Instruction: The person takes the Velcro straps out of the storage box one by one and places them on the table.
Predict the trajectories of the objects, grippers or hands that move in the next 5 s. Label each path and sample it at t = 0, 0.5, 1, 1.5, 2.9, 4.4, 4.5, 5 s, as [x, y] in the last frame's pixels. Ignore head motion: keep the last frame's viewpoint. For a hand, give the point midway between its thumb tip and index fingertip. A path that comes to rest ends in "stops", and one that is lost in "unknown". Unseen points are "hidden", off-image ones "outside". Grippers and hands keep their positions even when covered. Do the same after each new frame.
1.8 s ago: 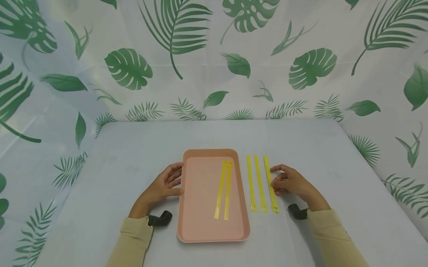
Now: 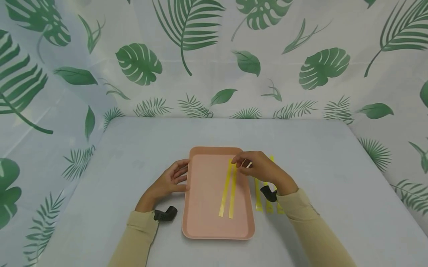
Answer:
yellow Velcro strap: [226, 188] [226, 188] [226, 188] [225, 188] [220, 176] [229, 175] [229, 175] [221, 169]
right hand: [243, 167] [234, 175] [232, 179] [232, 180] [229, 175] [232, 180] [231, 179] [231, 172]

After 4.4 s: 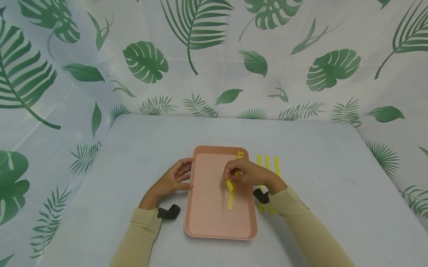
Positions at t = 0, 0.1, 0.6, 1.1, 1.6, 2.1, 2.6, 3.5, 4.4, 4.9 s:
yellow Velcro strap: [233, 176] [233, 176] [226, 169] [229, 166] [232, 164] [239, 163] [251, 166] [271, 171] [285, 176] [292, 180]
right hand: [236, 180] [235, 179] [235, 173] [236, 167] [239, 165] [246, 161] [257, 162] [276, 166] [291, 172] [297, 175]

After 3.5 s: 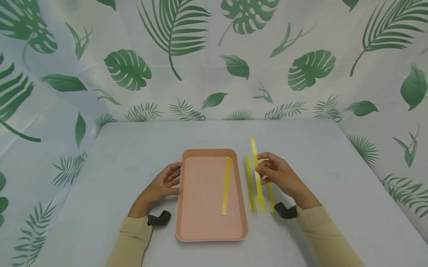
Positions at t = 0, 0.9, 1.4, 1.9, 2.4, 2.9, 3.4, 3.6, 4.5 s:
yellow Velcro strap: [257, 171] [272, 174] [280, 178] [281, 184] [280, 185] [276, 181] stops
right hand: [262, 165] [277, 170] [283, 172] [284, 177] [286, 178] [282, 175] [271, 175] [267, 174] [251, 170]

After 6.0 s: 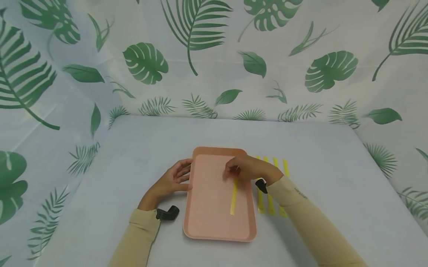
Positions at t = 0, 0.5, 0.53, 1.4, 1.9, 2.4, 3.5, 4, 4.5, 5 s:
yellow Velcro strap: [235, 186] [236, 183] [236, 183] [226, 169] [233, 162] [240, 161] [259, 173] [269, 175] [279, 175] [287, 177]
right hand: [240, 175] [246, 172] [247, 172] [237, 168] [240, 163] [248, 161] [267, 170] [277, 173] [287, 173] [294, 174]

